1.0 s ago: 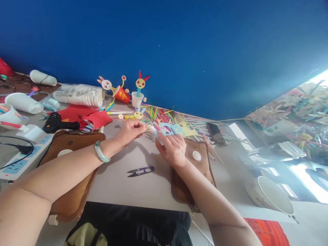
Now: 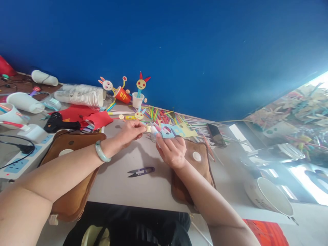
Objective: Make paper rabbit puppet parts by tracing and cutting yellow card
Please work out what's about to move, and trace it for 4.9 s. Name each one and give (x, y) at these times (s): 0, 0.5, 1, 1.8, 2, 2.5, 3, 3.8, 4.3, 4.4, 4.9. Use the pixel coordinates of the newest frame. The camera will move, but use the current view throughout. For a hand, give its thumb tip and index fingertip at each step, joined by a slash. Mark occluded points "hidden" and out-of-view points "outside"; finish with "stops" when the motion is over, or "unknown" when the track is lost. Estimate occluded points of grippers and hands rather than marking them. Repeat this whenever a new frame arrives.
white glue stick: (156, 133) (156, 132) (162, 133) (159, 136) (162, 136) (148, 148) (151, 164) stops
small yellow paper circle: (149, 128) (149, 127) (148, 127) (149, 129) (149, 128) (146, 118) (155, 130) (155, 142) (160, 132) (160, 131) (155, 131)
left hand: (147, 129)/(142, 133) (147, 127)/(142, 132) (147, 127)/(142, 132) (149, 130)/(143, 135) (149, 128)/(143, 134) (145, 119)/(144, 121) (154, 131)/(152, 133) (157, 139)/(155, 143) (150, 129)/(148, 129) (149, 130)/(147, 131) (141, 130)/(141, 132)
right hand: (158, 141)/(154, 133) (158, 143)/(153, 134) (161, 137)/(161, 131) (158, 139)/(157, 135) (161, 138)/(161, 134) (153, 150)/(151, 147) (161, 135)/(161, 136) (159, 140)/(158, 141) (163, 131)/(163, 132) (162, 131)/(162, 132) (157, 131)/(158, 133)

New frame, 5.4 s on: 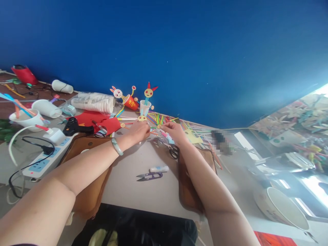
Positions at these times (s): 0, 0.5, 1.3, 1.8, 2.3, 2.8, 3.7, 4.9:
blue-eared rabbit cup puppet: (142, 124) (146, 122) (149, 122) (150, 122) (150, 122) (147, 119) (147, 119) (144, 117)
right hand: (158, 125)/(162, 128) (159, 129)/(165, 132) (160, 133)/(166, 135) (160, 133)/(166, 134) (160, 132)/(166, 125) (158, 134)/(160, 126) (158, 128)/(159, 132) (155, 130)/(157, 129)

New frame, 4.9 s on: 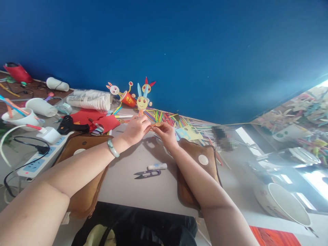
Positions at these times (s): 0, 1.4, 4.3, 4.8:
small yellow paper circle: (158, 125) hidden (159, 112) (160, 112)
left hand: (151, 125)/(147, 128) (157, 129)/(156, 128) (149, 121)/(144, 116) (149, 121)/(145, 115)
right hand: (152, 127)/(154, 126) (147, 135)/(148, 131) unknown

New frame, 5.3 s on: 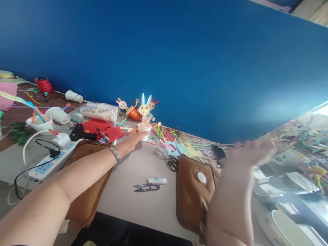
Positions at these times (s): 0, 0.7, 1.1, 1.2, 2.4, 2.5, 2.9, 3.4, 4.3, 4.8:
small yellow paper circle: (159, 124) (164, 124) (170, 132) (170, 133) (174, 132) (174, 132) (171, 133) stops
blue-eared rabbit cup puppet: (144, 122) (147, 123) (153, 127) (154, 128) (159, 129) (158, 129) (157, 130) stops
left hand: (150, 131)/(148, 127) (153, 132)/(151, 127) (158, 139)/(157, 135) (159, 140)/(158, 135) (150, 128)/(154, 130) (151, 129)/(154, 132) (152, 130)/(156, 133) (150, 130)/(158, 133) (156, 136)/(152, 142) (159, 143)/(158, 138)

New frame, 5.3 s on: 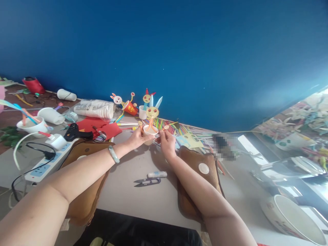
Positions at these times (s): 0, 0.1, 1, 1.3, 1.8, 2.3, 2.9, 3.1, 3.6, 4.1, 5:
left hand: (156, 135)/(155, 133) (156, 135)/(155, 132) (155, 134)/(155, 130) (156, 135)/(156, 131) (157, 134)/(155, 130) (156, 135)/(154, 131) (154, 132)/(154, 129) (153, 130)/(154, 127) stops
right hand: (160, 128)/(158, 136) (160, 128)/(158, 136) (159, 129)/(157, 136) (159, 129)/(157, 135) (160, 128)/(156, 134) (158, 129)/(156, 135) (158, 129)/(156, 134) (157, 129)/(156, 132) (167, 125)/(166, 128) (166, 125)/(166, 131) (163, 127)/(163, 130)

